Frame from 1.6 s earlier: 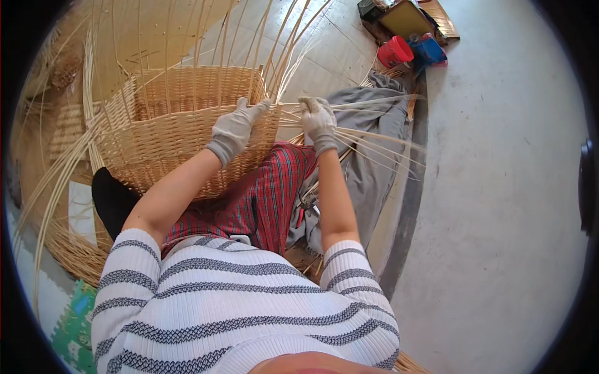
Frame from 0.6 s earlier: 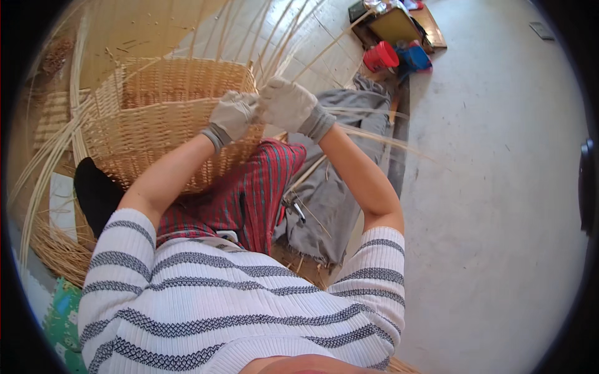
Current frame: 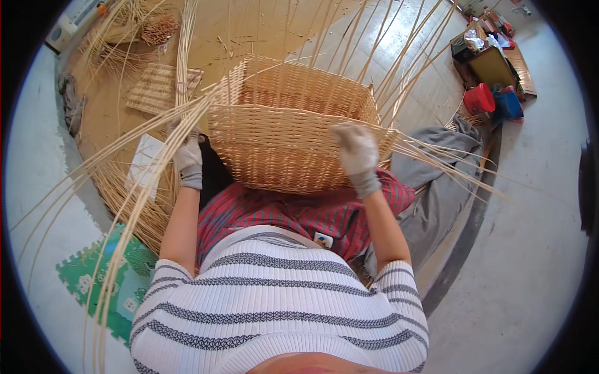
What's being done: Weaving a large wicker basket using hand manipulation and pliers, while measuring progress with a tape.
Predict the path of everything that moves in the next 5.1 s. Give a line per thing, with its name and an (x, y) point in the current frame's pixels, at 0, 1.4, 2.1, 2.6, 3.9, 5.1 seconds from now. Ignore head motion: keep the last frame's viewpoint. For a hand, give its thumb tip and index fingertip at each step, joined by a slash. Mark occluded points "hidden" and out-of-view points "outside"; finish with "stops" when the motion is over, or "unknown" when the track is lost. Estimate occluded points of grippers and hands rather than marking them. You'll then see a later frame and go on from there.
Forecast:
left hand: (192, 129)/(188, 125) (210, 131)/(188, 118) (231, 107)/(219, 95) (227, 96)/(225, 109) (281, 114)/(277, 91) (320, 142)/(330, 122)
right hand: (336, 140)/(330, 131) (298, 103)/(297, 101) (288, 92)/(288, 92) (231, 36)/(243, 18) (345, 120)/(362, 107) (374, 136)/(385, 117)

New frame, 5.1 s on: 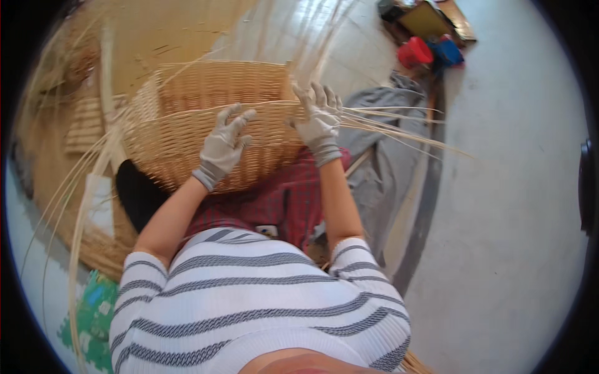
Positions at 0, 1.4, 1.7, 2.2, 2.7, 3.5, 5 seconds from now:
left hand: (246, 134)/(250, 112) (139, 155)/(116, 134) (169, 144)/(160, 110) (200, 132)/(208, 101) (235, 125)/(256, 99) (258, 128)/(269, 112) (153, 113)/(149, 111)
right hand: (302, 115)/(310, 93) (172, 91)/(175, 75) (192, 77)/(186, 58) (225, 72)/(221, 54) (295, 75)/(318, 56) (344, 108)/(347, 99) (179, 67)/(194, 41)

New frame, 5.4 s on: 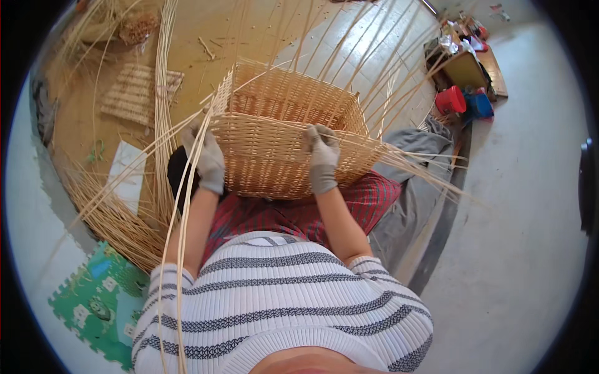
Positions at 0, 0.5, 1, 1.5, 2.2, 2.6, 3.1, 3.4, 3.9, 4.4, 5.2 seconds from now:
left hand: (214, 125)/(207, 118) (265, 110)/(256, 121) (286, 136)/(307, 115) (328, 138)/(349, 124) (203, 137)/(187, 122) (200, 139)/(189, 114) (210, 133)/(204, 118) (230, 139)/(244, 108) (274, 138)/(288, 112) (308, 140)/(332, 121) (209, 132)/(200, 131)
right hand: (309, 130)/(314, 125) (306, 88)/(315, 68) (368, 119)/(388, 109) (394, 161)/(400, 155) (208, 66)/(238, 75) (220, 61)/(228, 52) (286, 113)/(278, 111) (271, 83)/(275, 69) (317, 95)/(331, 73) (363, 111)/(366, 102) (196, 176)/(192, 163)

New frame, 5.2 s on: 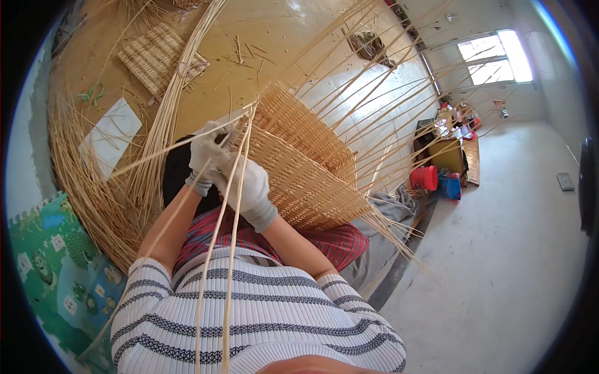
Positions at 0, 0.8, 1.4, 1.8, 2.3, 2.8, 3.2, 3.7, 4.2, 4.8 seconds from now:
large wicker basket: (299, 164) (301, 166) (301, 172) (304, 176) (297, 170) (292, 164) (287, 160) (284, 166) (295, 169) (297, 175)
left hand: (235, 136)/(227, 130) (257, 121)/(250, 118) (267, 153)/(276, 138) (269, 151)/(294, 141) (293, 166)/(318, 157) (207, 129)/(207, 121) (211, 100)/(212, 95) (229, 89)/(228, 87) (241, 116)/(242, 95) (242, 117)/(243, 107)
right hand: (213, 173)/(216, 159) (298, 103)/(309, 82) (316, 166)/(317, 166) (337, 177)/(360, 173) (339, 199)/(348, 194) (235, 166)/(238, 155) (186, 160)/(180, 151) (242, 51)/(235, 26) (251, 48)/(243, 36) (317, 152)/(314, 147)

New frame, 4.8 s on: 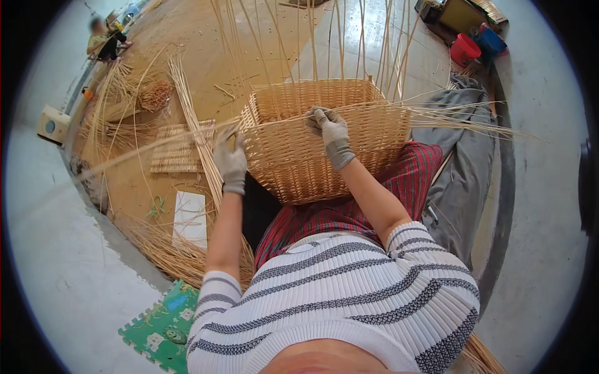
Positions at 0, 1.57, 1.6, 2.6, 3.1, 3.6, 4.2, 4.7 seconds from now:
large wicker basket: (323, 140) (323, 131) (321, 130) (319, 135) (316, 136) (317, 129) (317, 125) (315, 124)
left hand: (243, 138)/(237, 132) (232, 141)/(221, 140) (229, 142)/(218, 142) (240, 133)/(242, 132) (248, 140)/(240, 139) (278, 103)/(276, 80) (264, 92)/(259, 72) (292, 184)/(279, 155)
right hand: (319, 109)/(315, 108) (214, 165)/(209, 149) (207, 165)/(204, 151) (275, 108)/(275, 97) (323, 115)/(323, 113) (338, 110)/(338, 95) (285, 80)/(284, 71) (308, 199)/(304, 195)

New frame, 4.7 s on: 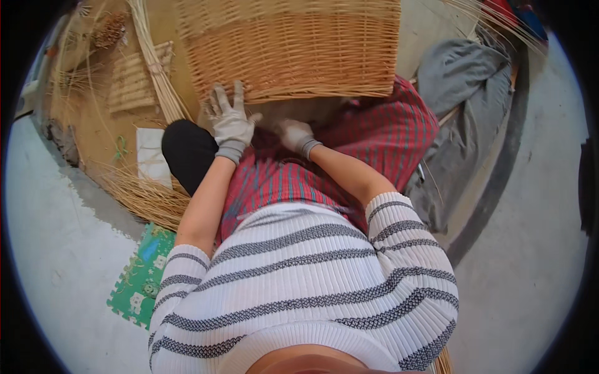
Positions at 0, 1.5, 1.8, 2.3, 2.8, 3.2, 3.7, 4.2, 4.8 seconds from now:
large wicker basket: (292, 42) (290, 10) (290, 10) (290, 10) (290, 10) (290, 10) (290, 10) (302, 40) (286, 36)
blue and white tape measure: hidden hidden (345, 116) (259, 112) (296, 48) (316, 36) (314, 106) (321, 132) (311, 128)
red-handled pliers: hidden (440, 161) (440, 161) (440, 161) hidden hidden hidden (423, 170) (458, 168)
left hand: (255, 117)/(237, 83) (317, 108)/(321, 84) (362, 137)/(365, 115) (259, 85)/(263, 98) (291, 20)/(306, 33) (311, 11)/(326, 24) (303, 79)/(312, 88) (312, 108)/(315, 109) (305, 105)/(313, 107)
right hand: (278, 132)/(274, 126) (288, 132)/(290, 118) (372, 115)/(381, 106) (425, 146)/(441, 139) (412, 148)/(424, 141) (415, 152)/(426, 148) (419, 145)/(426, 141) (403, 173)/(428, 166) (425, 149)/(426, 143)

